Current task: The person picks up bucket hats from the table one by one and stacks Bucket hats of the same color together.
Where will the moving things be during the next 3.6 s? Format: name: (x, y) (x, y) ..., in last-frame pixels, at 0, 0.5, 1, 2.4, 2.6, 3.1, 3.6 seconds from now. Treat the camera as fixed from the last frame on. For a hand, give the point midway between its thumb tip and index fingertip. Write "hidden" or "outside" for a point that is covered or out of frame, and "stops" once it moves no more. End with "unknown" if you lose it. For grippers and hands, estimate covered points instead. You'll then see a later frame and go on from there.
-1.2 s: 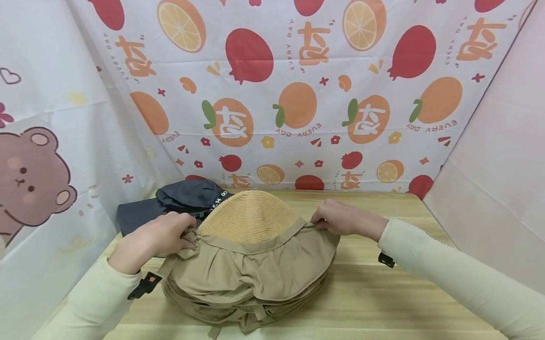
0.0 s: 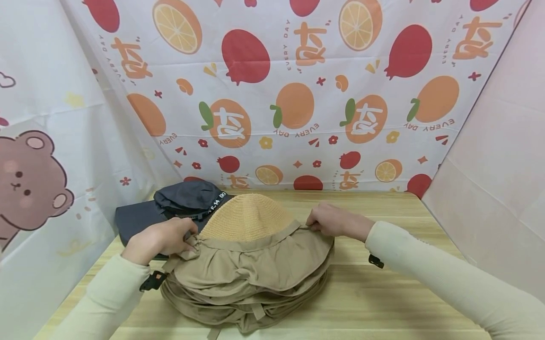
left hand: (181, 244) (190, 235) (213, 246) stops
right hand: (303, 230) (280, 224) (267, 243) stops

